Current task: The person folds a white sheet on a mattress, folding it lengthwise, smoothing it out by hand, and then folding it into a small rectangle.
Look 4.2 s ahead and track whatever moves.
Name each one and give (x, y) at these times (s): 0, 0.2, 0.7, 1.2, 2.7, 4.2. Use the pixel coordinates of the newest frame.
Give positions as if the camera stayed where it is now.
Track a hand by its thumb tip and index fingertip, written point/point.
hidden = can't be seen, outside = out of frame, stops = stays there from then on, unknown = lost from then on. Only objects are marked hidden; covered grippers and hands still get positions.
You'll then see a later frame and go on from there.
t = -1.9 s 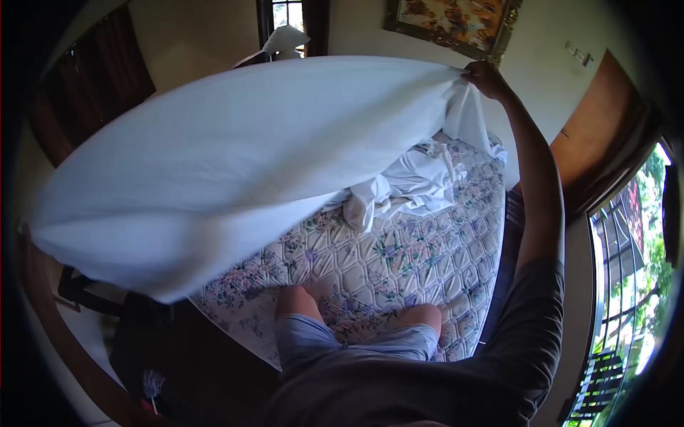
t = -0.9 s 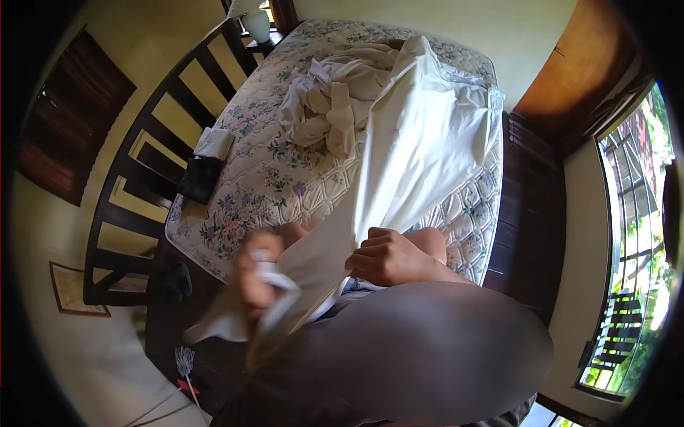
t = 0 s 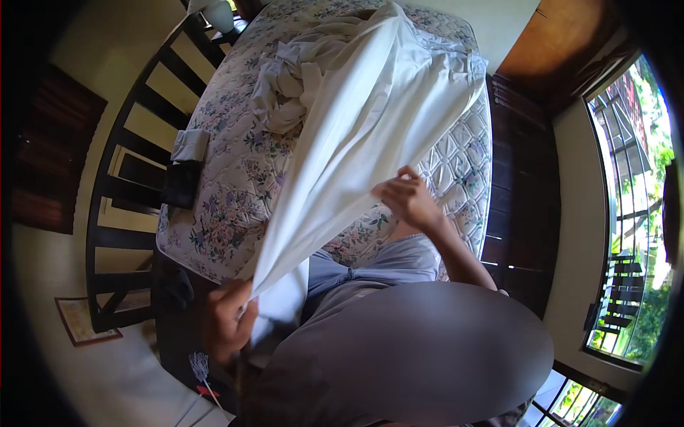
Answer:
white bed sheet: (358, 149) (345, 161) (333, 198) (305, 227) (300, 236) (298, 236)
left hand: (253, 300)/(260, 283) (219, 331)/(219, 306) (203, 372)/(199, 352) (216, 400)/(196, 389) (200, 395)/(196, 385) (139, 375)/(139, 366)
right hand: (381, 195)/(376, 194) (415, 160)/(411, 155) (442, 151)/(438, 146) (405, 114)/(402, 111) (356, 164)/(354, 164) (382, 217)/(377, 217)

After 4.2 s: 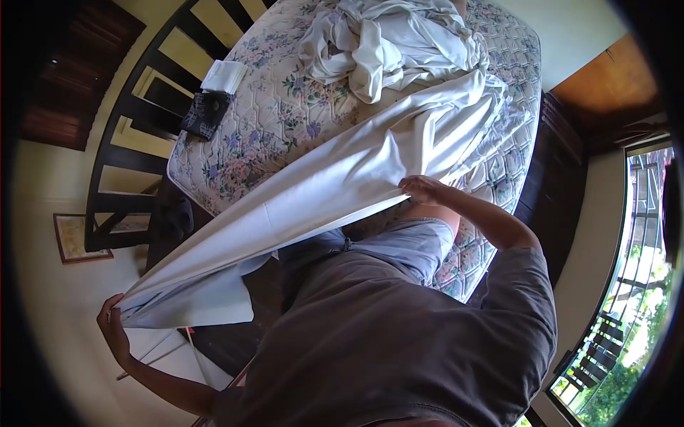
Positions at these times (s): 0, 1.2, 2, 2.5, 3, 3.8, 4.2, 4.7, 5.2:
white bed sheet: (321, 192) (319, 196) (302, 109) (330, 7) (266, 153) (244, 247) (290, 179) (322, 161) (310, 176)
pile of crumpled white linens: (390, 43) (390, 43) (390, 43) (390, 43) (390, 43) (390, 43) (390, 43) (390, 43) (340, 1)
left hand: (116, 309)/(119, 298) (120, 314)/(125, 303) (27, 229)/(28, 222) unknown
right hand: (408, 195)/(403, 194) (422, 195)/(417, 190) (538, 47)/(538, 44) unknown

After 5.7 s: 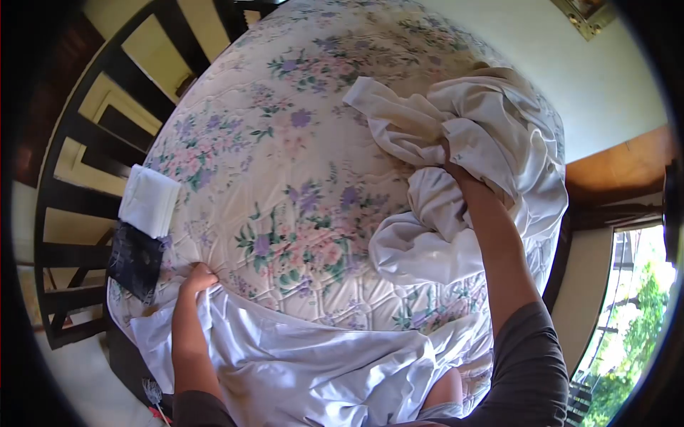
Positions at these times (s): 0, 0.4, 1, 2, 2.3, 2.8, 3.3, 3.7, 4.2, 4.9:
white bed sheet: (315, 368) (329, 370) (307, 373) (296, 418) outside outside (425, 214) (393, 219) (414, 239) (443, 293)
pile of crumpled white linens: (470, 171) (527, 204) (522, 212) stops
brown pillow: (497, 75) (507, 107) hidden hidden (513, 103) stops
left hand: (212, 279)/(209, 280) (212, 278)/(207, 276) (211, 277)/(207, 278) (75, 368)/(73, 361) unknown
right hand: (441, 156)/(446, 135) (486, 222)/(493, 199) (409, 343)/(428, 324) (406, 404)/(413, 393) outside outside (486, 261)/(482, 251) (463, 245)/(468, 241) (420, 357)/(441, 337) (421, 409)/(420, 391)

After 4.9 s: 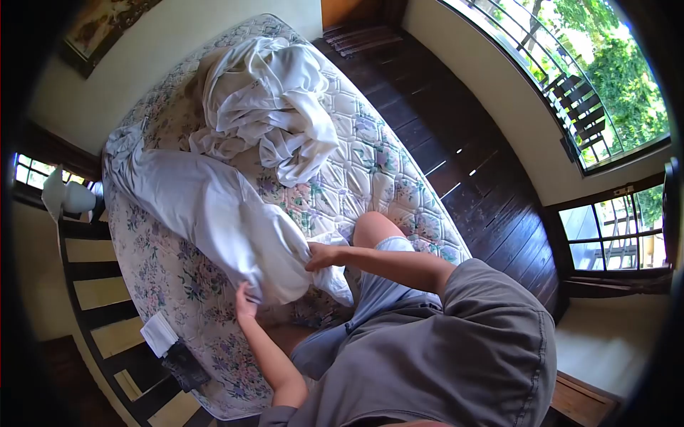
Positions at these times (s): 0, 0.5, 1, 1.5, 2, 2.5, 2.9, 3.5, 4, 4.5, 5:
white bed sheet: (219, 213) (234, 243) (250, 257) (257, 271) (277, 282) (272, 281) (285, 266) (287, 294) (312, 318) (294, 318) (327, 298)
left hand: (240, 284)/(243, 281) (245, 312)/(271, 284) (299, 311)/(306, 302) (348, 318)/(332, 309) (316, 346)/(312, 340) (325, 362)/(324, 365) (340, 339)/(334, 340) (292, 393)/(276, 382) (288, 403)/(270, 389) (269, 413)/(254, 399) outside/(238, 417)
right hand: (306, 269)/(297, 260) (336, 250)/(329, 249) (350, 271)/(344, 269) (342, 306)/(336, 296) (346, 341)/(333, 344) (310, 275)/(310, 265) (344, 236)/(345, 237) (359, 229)/(360, 220) (332, 271)/(321, 273) (380, 276)/(378, 268) (430, 241)/(429, 234)

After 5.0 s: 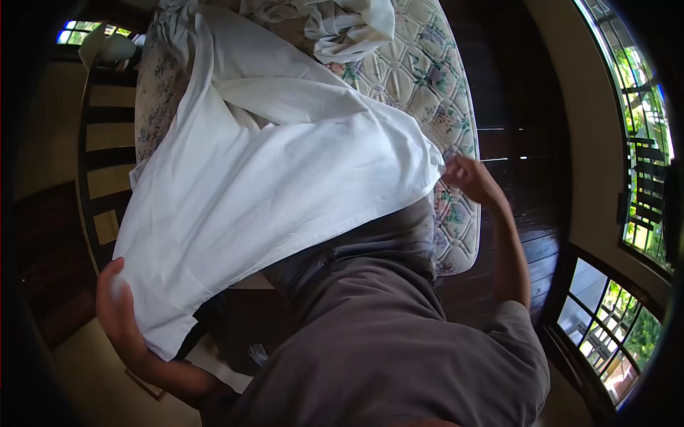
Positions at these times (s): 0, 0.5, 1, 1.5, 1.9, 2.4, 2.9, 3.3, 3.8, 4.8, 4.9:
white bed sheet: (273, 165) (277, 169) (265, 175) (265, 182) (265, 185) (263, 201) (259, 200) (254, 202) (246, 204) (261, 204) (255, 206)
left hand: (123, 285)/(119, 262) (131, 287)/(130, 271) (140, 301)/(130, 281) (139, 303)/(132, 285) (179, 311)/(169, 298) (216, 286)/(216, 280) (219, 290)/(217, 282) (246, 302)/(234, 295) (229, 300)/(224, 297) (139, 304)/(134, 300) (127, 306)/(123, 303)
right hand: (444, 178)/(448, 171) (432, 165)/(430, 144) (476, 159)/(474, 150) (434, 169)/(436, 167) (430, 151)/(438, 146) (379, 161)/(381, 144) (241, 295)/(239, 278) (239, 283)/(239, 278) (234, 292)/(237, 285) (311, 263)/(292, 246) (304, 268)/(287, 248)

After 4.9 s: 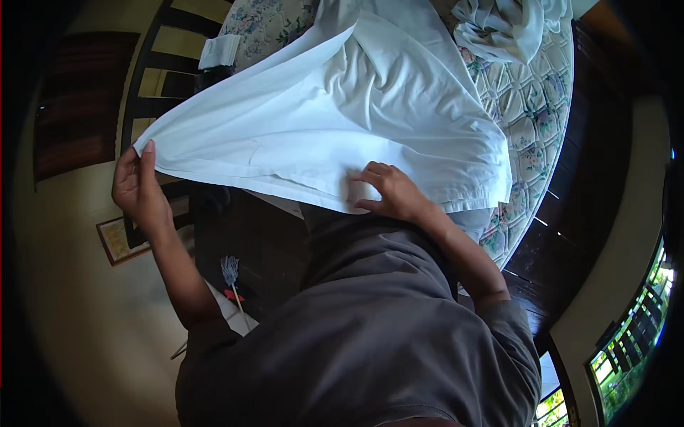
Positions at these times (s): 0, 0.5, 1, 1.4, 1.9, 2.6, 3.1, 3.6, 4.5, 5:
white bed sheet: (363, 117) (368, 110) (382, 110) (382, 102) (376, 99) (410, 77) (389, 69) (365, 82) (324, 111) (318, 43)
left hand: (148, 147)/(145, 141) (120, 151)/(114, 142) (73, 169)/(75, 158) (46, 169)/(50, 157) (44, 195)/(45, 186) (414, 138)/(418, 128) (445, 160)/(452, 150) (439, 178)/(453, 171) (226, 225)/(212, 214) (218, 117)/(227, 112)
right hand: (362, 207)/(357, 179) (280, 167)/(271, 150) (511, 179)/(511, 170) (528, 190)/(529, 183) (533, 219)/(533, 211) (478, 158)/(477, 149) (464, 156)/(454, 150) (448, 152)/(444, 157) (564, 200)/(565, 203) (493, 65)/(493, 69)

